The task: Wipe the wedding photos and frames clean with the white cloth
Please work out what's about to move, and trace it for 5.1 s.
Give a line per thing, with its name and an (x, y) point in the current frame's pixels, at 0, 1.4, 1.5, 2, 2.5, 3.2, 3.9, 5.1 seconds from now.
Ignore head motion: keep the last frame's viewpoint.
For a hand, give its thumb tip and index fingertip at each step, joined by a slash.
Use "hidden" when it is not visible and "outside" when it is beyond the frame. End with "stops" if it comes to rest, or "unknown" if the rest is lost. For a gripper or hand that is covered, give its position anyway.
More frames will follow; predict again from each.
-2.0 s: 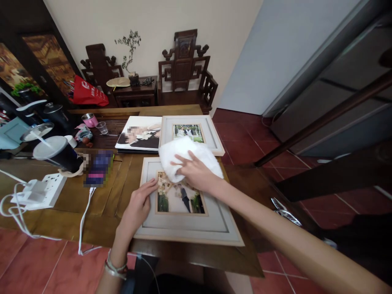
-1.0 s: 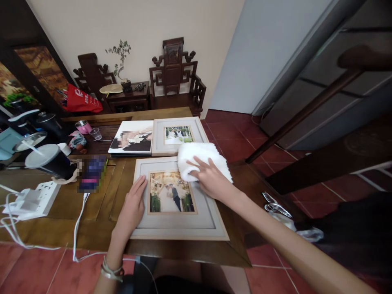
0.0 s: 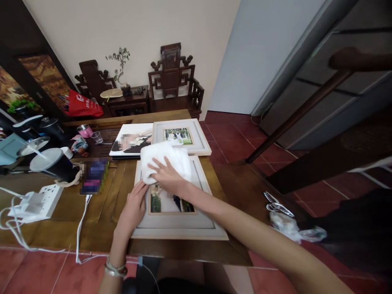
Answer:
white fluffy cloth: (165, 163) (223, 210) (226, 222) (186, 223) (206, 172) (205, 210) (204, 214) (190, 180)
right hand: (162, 177)/(151, 177) (225, 237)/(209, 236) (224, 256)/(210, 255) (168, 249)/(166, 246) (211, 191)/(191, 185) (208, 240)/(185, 230) (211, 246)/(188, 240) (186, 198)/(171, 193)

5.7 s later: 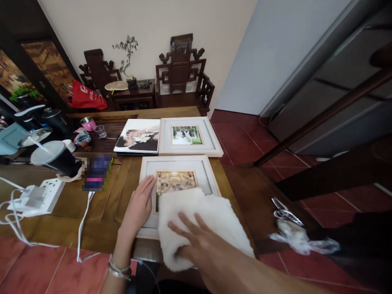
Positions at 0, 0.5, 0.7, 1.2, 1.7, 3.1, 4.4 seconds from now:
white fluffy cloth: (201, 229) (182, 167) (189, 194) (179, 176) (199, 223) (252, 225) (222, 164)
right hand: (199, 267)/(175, 257) (173, 182)/(164, 181) (183, 221)/(168, 216) (165, 196)/(157, 192) (190, 261)/(176, 251) (258, 265)/(232, 261) (224, 179)/(206, 180)

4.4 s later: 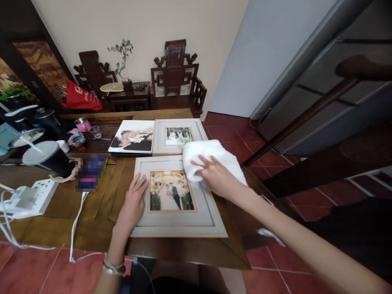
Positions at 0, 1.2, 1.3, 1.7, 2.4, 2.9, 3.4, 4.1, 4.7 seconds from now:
white fluffy cloth: (211, 163) (234, 224) (221, 205) (197, 161) (195, 181) (202, 214) (187, 165) (179, 178) (180, 210)
right hand: (214, 177)/(197, 178) (242, 259)/(217, 257) (230, 235)/(204, 229) (194, 175)/(182, 171) (187, 198)/(173, 192) (203, 245)/(180, 238) (181, 181)/(168, 174) (173, 197)/(158, 193) (179, 241)/(161, 237)

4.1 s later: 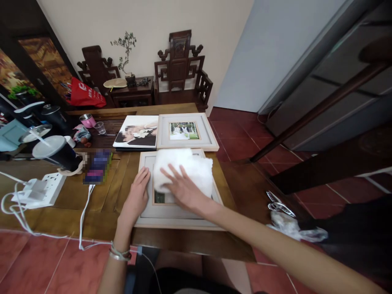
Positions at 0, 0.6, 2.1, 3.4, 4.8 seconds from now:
white fluffy cloth: (183, 172) (184, 203) (235, 208) (195, 207) (171, 189)
left hand: (144, 185)/(153, 171) (145, 184)/(153, 172) (144, 180)/(152, 171) (145, 177)/(154, 168) (146, 174)/(147, 160)
right hand: (177, 190)/(161, 187) (183, 232)/(165, 228) (234, 235)/(207, 234) (189, 238)/(173, 235) (155, 215)/(151, 209)

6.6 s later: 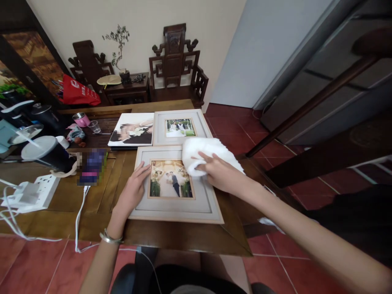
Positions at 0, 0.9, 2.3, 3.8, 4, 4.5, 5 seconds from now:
white fluffy cloth: (209, 158) (183, 210) (211, 211) (195, 177) (197, 204) (182, 159) (178, 183)
left hand: (139, 182)/(154, 170) (141, 179)/(151, 167) (140, 179)/(151, 165) (146, 177)/(150, 165) stops
right hand: (214, 172)/(195, 171) (169, 239)/(156, 229) (211, 245)/(189, 233) (190, 199)/(175, 195) (192, 233)/(173, 227) (176, 174)/(163, 172) (175, 205)/(157, 201)

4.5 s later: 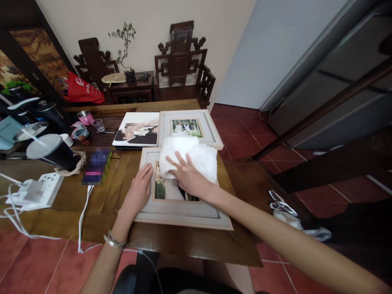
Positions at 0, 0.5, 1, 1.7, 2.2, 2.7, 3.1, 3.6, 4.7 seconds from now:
white fluffy cloth: (188, 161) (184, 186) (180, 192) (162, 151) (217, 151) (221, 171) (223, 174) (220, 170) hidden
right hand: (181, 176)/(168, 173) (181, 208)/(162, 204) (173, 219)/(159, 215) (160, 165)/(147, 166) (217, 164)/(200, 167) (228, 189)/(207, 188) (224, 197)/(206, 195) (223, 188)/(202, 185) unknown

